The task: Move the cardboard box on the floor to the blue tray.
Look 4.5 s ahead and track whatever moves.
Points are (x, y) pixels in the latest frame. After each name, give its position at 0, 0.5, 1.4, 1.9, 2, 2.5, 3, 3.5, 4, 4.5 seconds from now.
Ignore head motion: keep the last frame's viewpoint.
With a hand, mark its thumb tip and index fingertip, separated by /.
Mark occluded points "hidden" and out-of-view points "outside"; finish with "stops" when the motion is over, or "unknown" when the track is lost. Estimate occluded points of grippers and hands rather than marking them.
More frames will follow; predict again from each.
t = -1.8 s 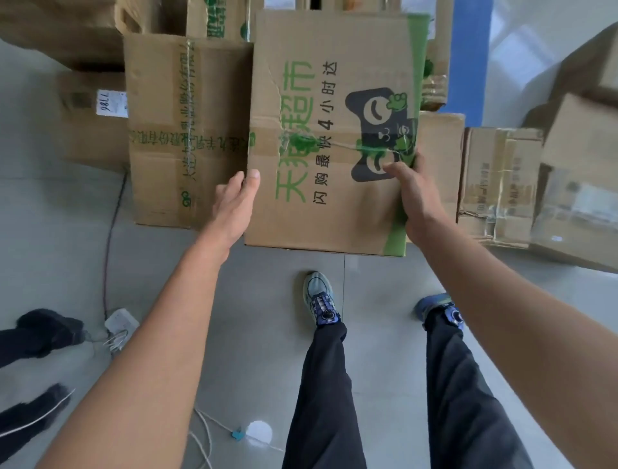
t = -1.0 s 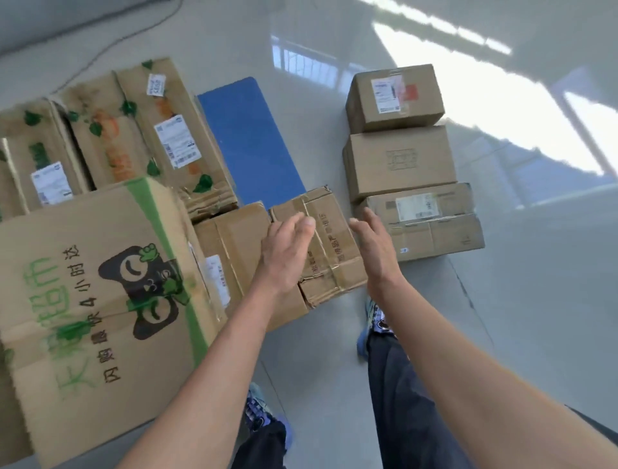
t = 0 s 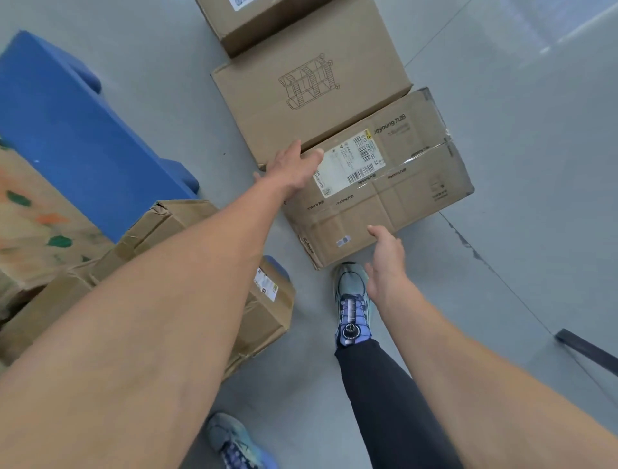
worn Joyoung cardboard box: (377, 179) (400, 180) (48, 304) (67, 410) (67, 413) (84, 423) (81, 445) (58, 446) stops
left hand: (318, 150)/(296, 141) (344, 185)/(318, 167) outside outside outside outside outside unknown
right hand: (366, 227)/(392, 237) (403, 230)/(418, 220) outside outside outside outside outside unknown

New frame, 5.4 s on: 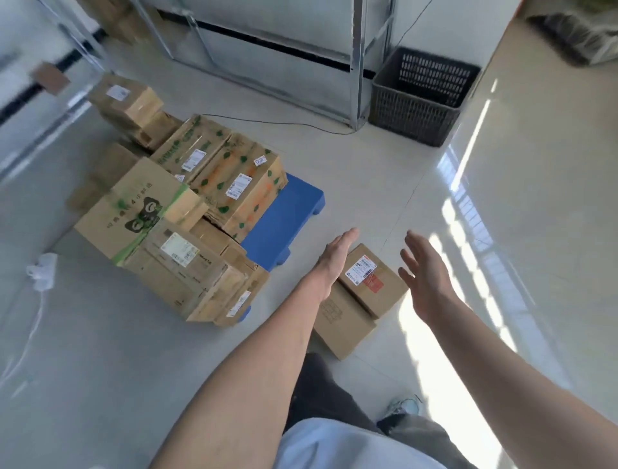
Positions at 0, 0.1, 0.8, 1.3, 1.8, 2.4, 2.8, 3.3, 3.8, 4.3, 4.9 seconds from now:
cardboard box with trolley drawing: (338, 319) (338, 319) (338, 319) (338, 319) (338, 319) (338, 319) (329, 310) (328, 312) (317, 290) (294, 226) (280, 218)
left hand: (359, 227)/(355, 229) (366, 233)/(361, 235) (337, 231)/(335, 241) (340, 217)/(336, 228) (357, 253)/(357, 259) (341, 292)/(338, 299) (320, 314)/(313, 326) (310, 322)/(313, 330) (305, 301)/(308, 314) (294, 229)/(297, 237) (295, 216)/(299, 220)
right hand: (409, 233)/(406, 231) (421, 232)/(416, 230) (387, 199)/(382, 199) (375, 183)/(369, 189) (370, 228)/(367, 233) (356, 276)/(355, 280) (345, 293)/(348, 292) (339, 295)/(342, 294) (324, 261)/(323, 260) (290, 200)/(293, 203) (276, 197)/(271, 199)

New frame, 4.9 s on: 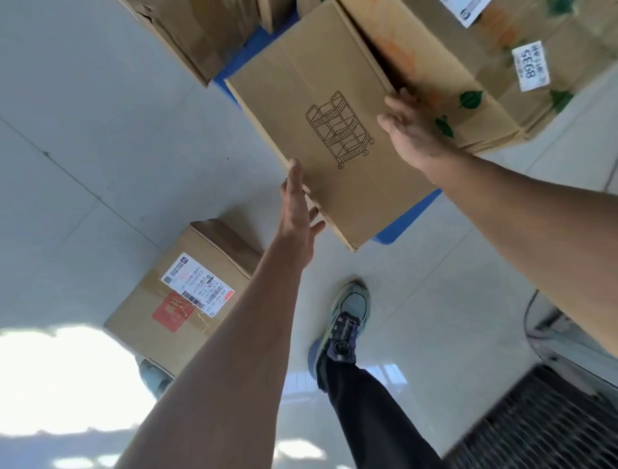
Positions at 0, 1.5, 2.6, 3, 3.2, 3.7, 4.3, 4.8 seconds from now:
cardboard box with trolley drawing: (338, 129) (398, 145) (398, 145) (398, 145) (398, 145) (398, 145) (398, 145) hidden
small cardboard box with red stamp and white label: (185, 300) (185, 300) (82, 285) (176, 141) (248, 73) outside (400, 45) (442, 98)
left hand: (298, 163)/(304, 175) (123, 298)/(141, 293) outside/(11, 314) outside/(20, 175) outside/(75, 78) outside outside outside/(364, 5)
right hand: (383, 117)/(386, 105) (211, 249)/(228, 225) (118, 225)/(187, 194) (318, 60)/(349, 45) outside/(403, 13) (447, 37)/(438, 59) (528, 135)/(487, 139) (562, 188)/(521, 179)

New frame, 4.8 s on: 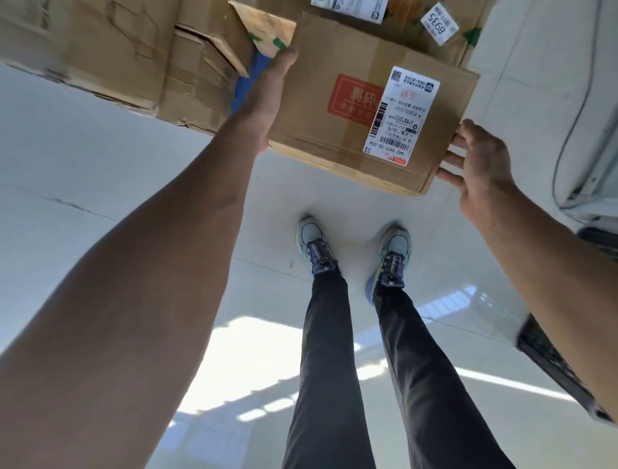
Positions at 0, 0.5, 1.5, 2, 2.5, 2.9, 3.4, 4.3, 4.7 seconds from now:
small cardboard box with red stamp and white label: (372, 106) (376, 108) (355, 118) stops
left hand: (296, 52)/(306, 73) (313, 59)/(308, 65) unknown

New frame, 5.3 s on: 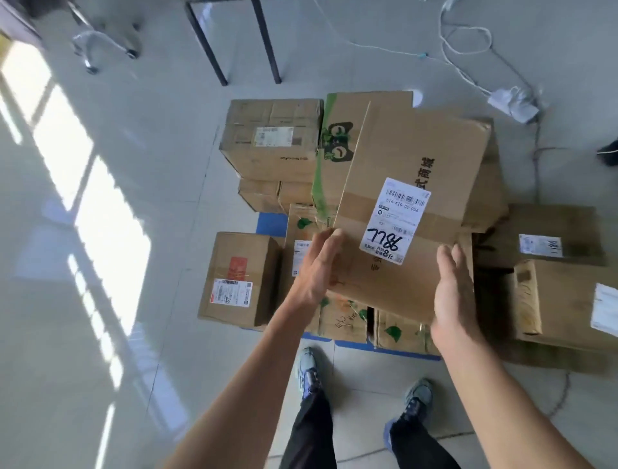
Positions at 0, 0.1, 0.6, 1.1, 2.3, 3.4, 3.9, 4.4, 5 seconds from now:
cardboard box with 7786 label and brown tape band: (406, 213) (374, 223) (306, 264) (298, 267) (303, 270) (292, 274) stops
cardboard box with red hand logo: (570, 305) (570, 305) (570, 305) (570, 305) (570, 305) (570, 305) (591, 311) (608, 314) (519, 305)
left hand: (341, 230)/(344, 230) (308, 244)/(314, 245) (252, 284)/(261, 294) (254, 289)/(259, 297) (259, 296)/(267, 298) (527, 280)/(504, 273) (582, 273)/(563, 257) (575, 292)/(554, 278) (476, 319)/(457, 314)
right hand: (447, 245)/(459, 239) (415, 252)/(427, 244) (332, 280)/(345, 275) (319, 282)/(329, 280) (320, 288)/(333, 286) (547, 317)/(544, 318) (612, 338)/(607, 352) outside (571, 335)/(565, 336)

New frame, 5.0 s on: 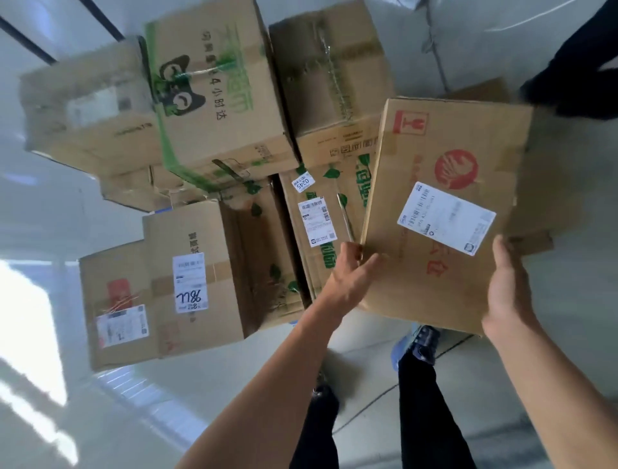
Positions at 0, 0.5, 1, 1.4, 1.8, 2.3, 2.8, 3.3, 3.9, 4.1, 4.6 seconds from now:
cardboard box with red hand logo: (444, 215) (305, 250) (268, 249) (276, 247) (278, 250) (281, 251) (279, 242) stops
plain cardboard box with QR code label: hidden (492, 199) (492, 199) (492, 199) (492, 199) (492, 199) (492, 199) (504, 203) (506, 217) (522, 201) (432, 216)
left hand: (387, 256)/(371, 256) (265, 298)/(260, 297) (234, 301)/(239, 306) (240, 297)/(242, 291) (248, 298)/(241, 278) (291, 271)/(279, 257) (427, 219)/(412, 210) (483, 184)/(460, 171) (483, 204)/(461, 196) (491, 212)/(471, 206) (411, 263)/(396, 258)
right hand: (499, 233)/(496, 233) (357, 250)/(373, 248) (311, 246)/(328, 241) (310, 247)/(327, 240) (312, 252)/(330, 244) (330, 244)/(341, 239) (470, 222)/(472, 223) (533, 219)/(532, 235) (542, 231)/(528, 236) (568, 224)/(551, 227) (514, 217)/(500, 223)

